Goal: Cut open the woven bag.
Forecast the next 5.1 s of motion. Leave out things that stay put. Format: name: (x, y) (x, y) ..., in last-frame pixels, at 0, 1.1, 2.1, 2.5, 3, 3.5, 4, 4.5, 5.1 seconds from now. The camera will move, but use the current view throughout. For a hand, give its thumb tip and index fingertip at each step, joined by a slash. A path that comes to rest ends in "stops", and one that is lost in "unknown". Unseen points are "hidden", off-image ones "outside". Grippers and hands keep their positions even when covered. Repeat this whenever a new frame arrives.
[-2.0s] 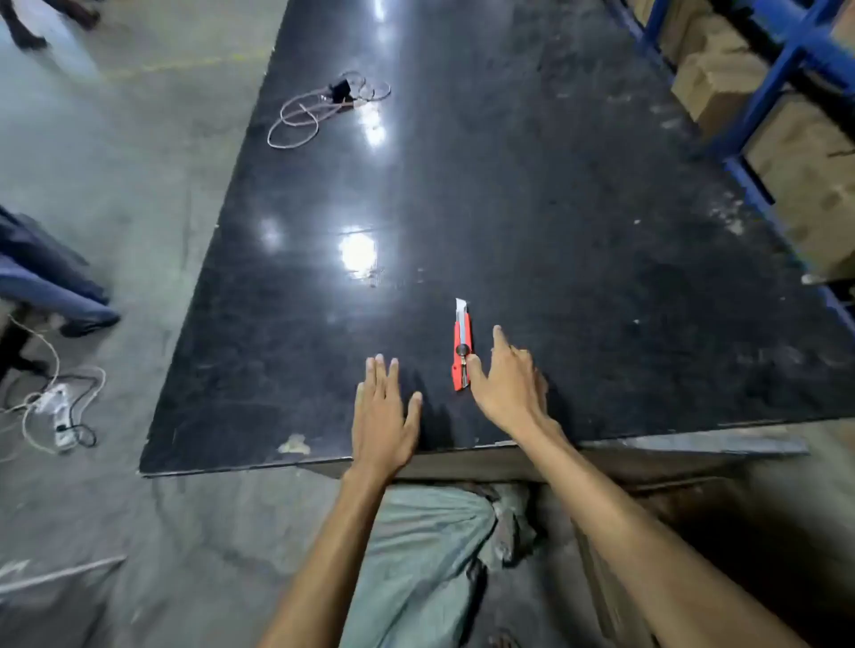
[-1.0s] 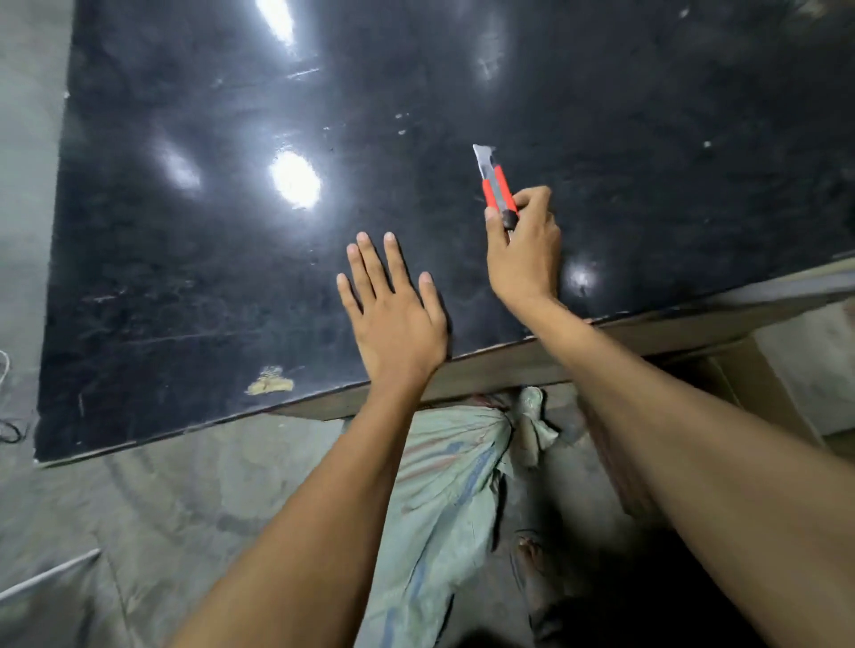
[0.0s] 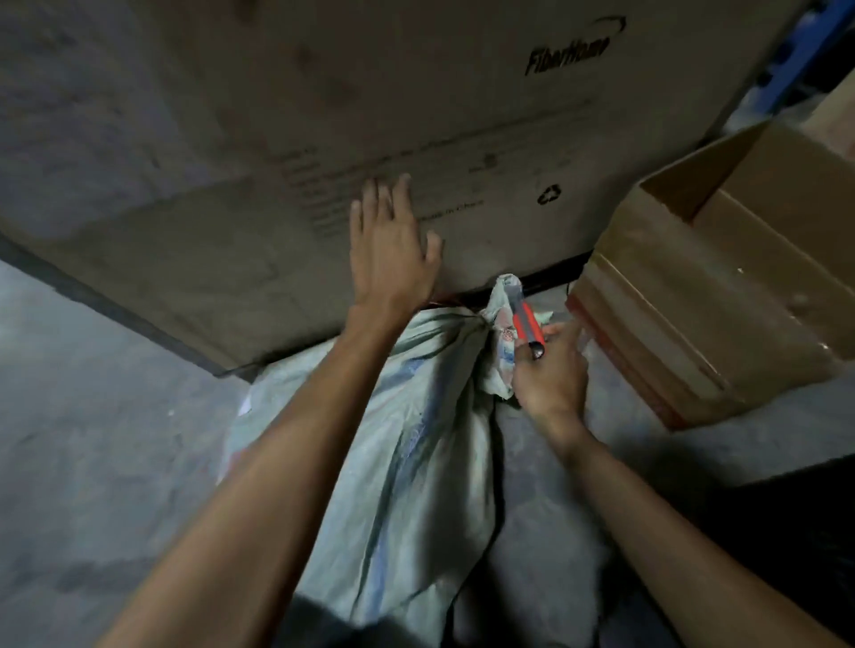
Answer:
red utility knife: (526, 322) (469, 368) (436, 456) (444, 456) (454, 455) (441, 469) (424, 487) (431, 485) (448, 474)
pale green striped woven bag: (394, 468) (383, 473) (379, 448) (385, 447) (386, 445) (376, 455) (388, 449) (397, 442) (408, 458)
left hand: (428, 234)/(398, 182) (422, 406)/(402, 387) (352, 369)/(352, 403) (359, 369)/(356, 408) (360, 366)/(361, 395) (350, 372)/(336, 431) (339, 373)/(340, 449) (348, 377)/(351, 432) (351, 382)/(345, 455)
right hand: (522, 343)/(544, 334) (459, 373)/(482, 361) (438, 471)/(429, 412) (438, 474)/(434, 422) (447, 475)/(445, 418) (424, 477)/(434, 442) (409, 495)/(421, 465) (423, 488)/(434, 475) (434, 474)/(448, 457)

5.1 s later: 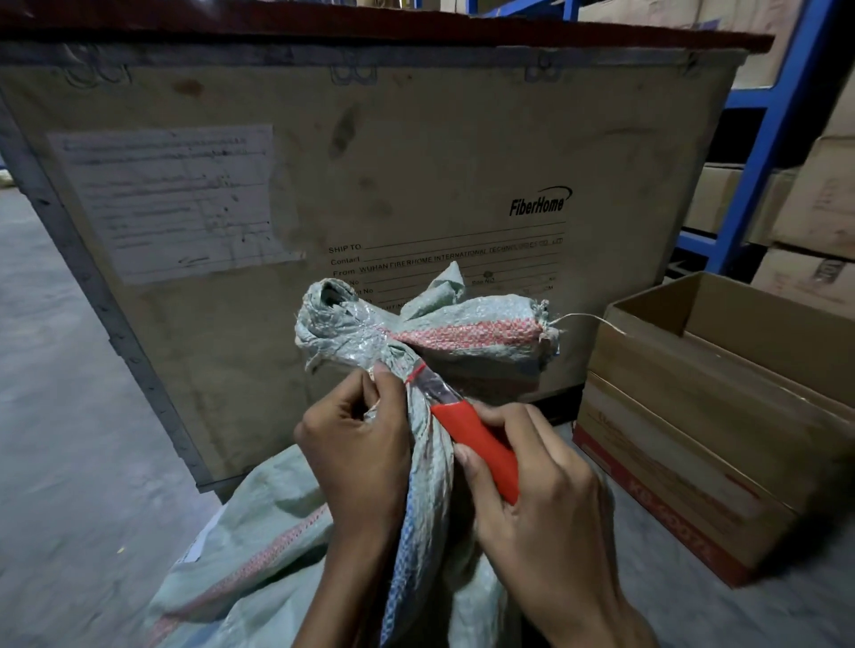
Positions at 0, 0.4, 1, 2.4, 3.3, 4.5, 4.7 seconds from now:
red utility knife: (469, 432) (455, 453) (471, 451) (517, 406) (473, 413) (564, 385) (575, 381)
pale green striped woven bag: (414, 534) (394, 545) (406, 548) (431, 530) (428, 536) (446, 549) (447, 544)
left hand: (376, 365)/(363, 424) (362, 378)/(343, 434) (377, 364)/(361, 425) (418, 338)/(476, 358) (416, 350)/(436, 378) (433, 386)/(490, 416) (453, 385)/(497, 426)
right hand: (454, 443)/(468, 422) (437, 468)/(450, 441) (452, 461)/(471, 436) (517, 420)/(513, 337) (481, 444)/(461, 371) (545, 379)/(550, 370) (551, 374)/(563, 352)

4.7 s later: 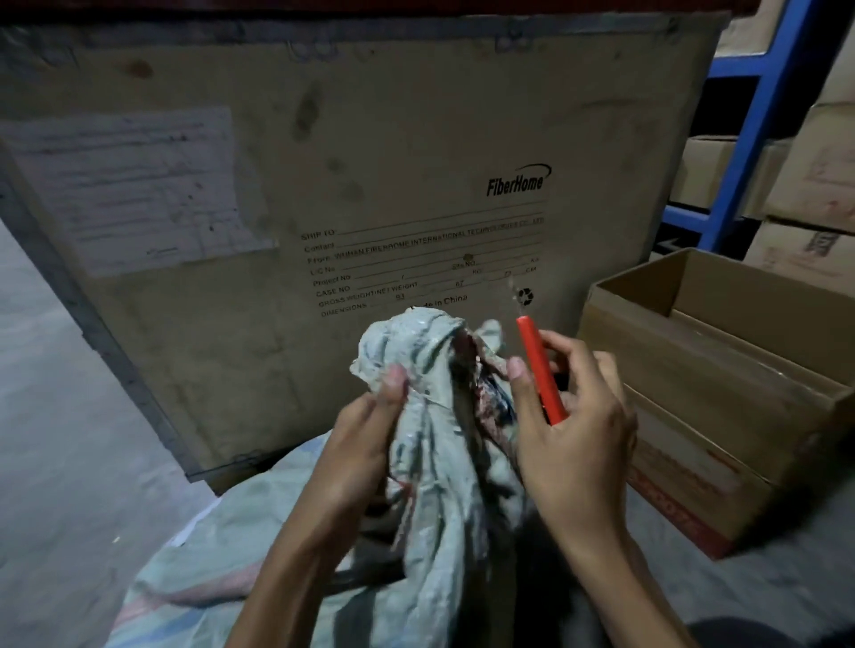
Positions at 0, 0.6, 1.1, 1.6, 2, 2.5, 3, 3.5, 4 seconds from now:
red utility knife: (537, 363) (588, 364) (507, 367) (501, 383) (397, 437) (391, 440) (390, 444) (420, 466) (457, 398)
pale green striped woven bag: (407, 528) (433, 533) (387, 596) (338, 602) (303, 575) (320, 564) (318, 571) (307, 556) (343, 579)
left hand: (414, 371)/(460, 411) (420, 389)/(396, 348) (456, 388)/(450, 391) (375, 357)/(377, 413) (310, 335)/(318, 409) (315, 333)/(314, 420) (316, 337)/(281, 425) (240, 328)/(236, 409) (378, 472)/(376, 421)
right hand: (512, 357)/(527, 335) (550, 348)/(545, 346) (481, 378)/(467, 351) (490, 377)/(488, 392) (382, 448)/(374, 416) (377, 462)/(373, 427) (380, 466)/(380, 432) (400, 467)/(400, 461) (415, 407)/(419, 411)

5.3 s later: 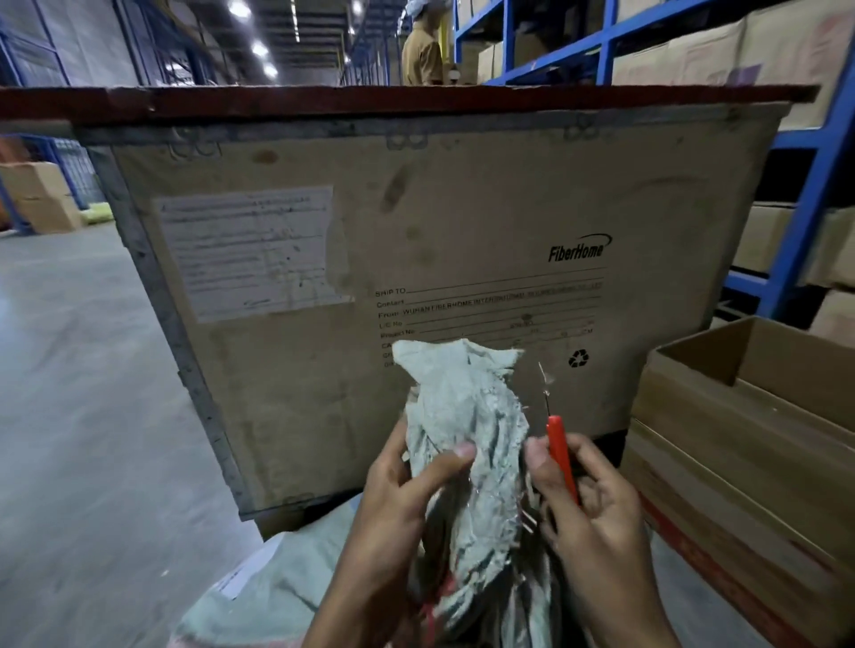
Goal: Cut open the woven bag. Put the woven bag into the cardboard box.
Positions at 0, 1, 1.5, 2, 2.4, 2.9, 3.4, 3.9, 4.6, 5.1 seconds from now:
red utility knife: (558, 448) (669, 465) (645, 466) (569, 477) (580, 485) (564, 499) (583, 493) (608, 526) outside outside
pale green striped woven bag: (448, 548) (476, 576) (434, 597) (437, 623) (401, 632) outside outside outside outside outside
left hand: (490, 454)/(463, 406) (461, 447)/(443, 485) (383, 417)/(398, 467) (420, 449)/(422, 448) (435, 436)/(427, 416) (441, 478)/(439, 443) (386, 455)/(417, 479) (342, 498)/(324, 512) (380, 490)/(359, 492) (406, 493)/(382, 485)
right hand: (532, 434)/(521, 454) (601, 422)/(594, 436) (588, 433)/(603, 456) (534, 461)/(548, 451) (534, 460)/(541, 447) (514, 468)/(526, 470) (535, 476)/(550, 478) (552, 502)/(572, 526) outside (613, 575)/(584, 582)

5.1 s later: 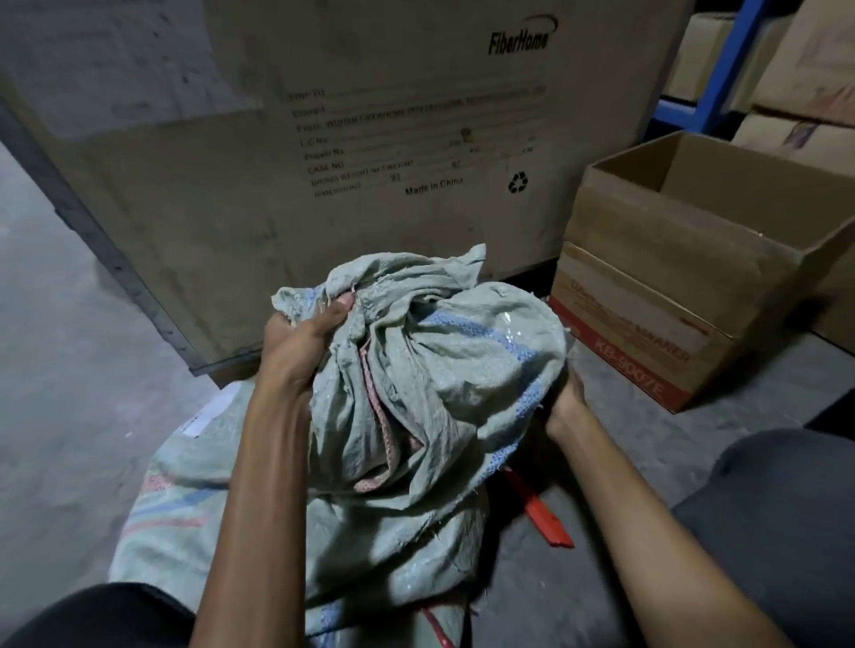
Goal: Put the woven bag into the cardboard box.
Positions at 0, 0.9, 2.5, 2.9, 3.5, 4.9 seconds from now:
pale green striped woven bag: (367, 461) (388, 370) hidden hidden hidden hidden
left hand: (357, 301)/(332, 305) (151, 260)/(188, 287) unknown
right hand: (545, 353)/(521, 359) (563, 213)/(562, 210) unknown

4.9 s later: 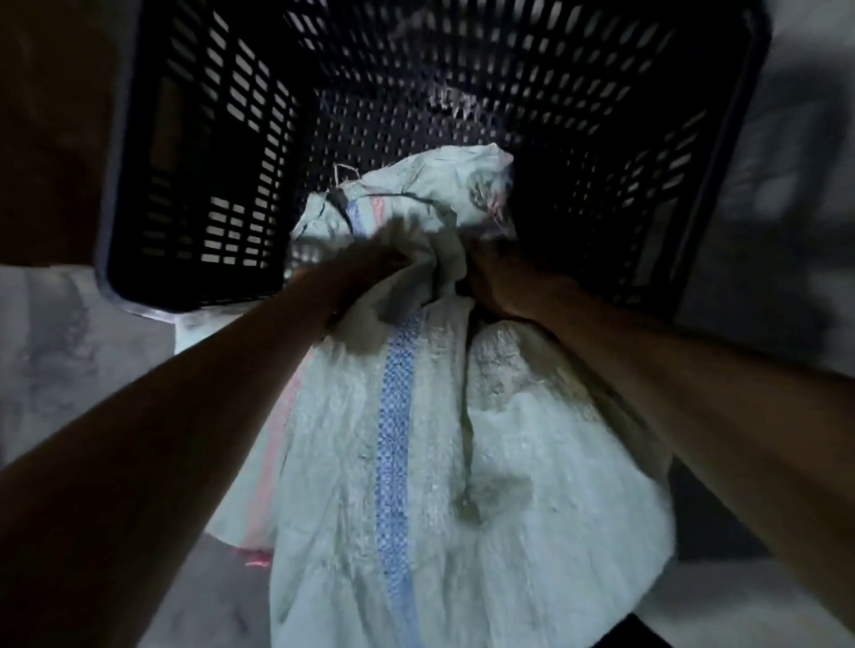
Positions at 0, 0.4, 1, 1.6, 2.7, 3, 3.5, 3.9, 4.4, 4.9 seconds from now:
pale green striped woven bag: hidden (414, 463) (392, 547) (388, 581) outside (408, 488) (411, 596) hidden hidden hidden

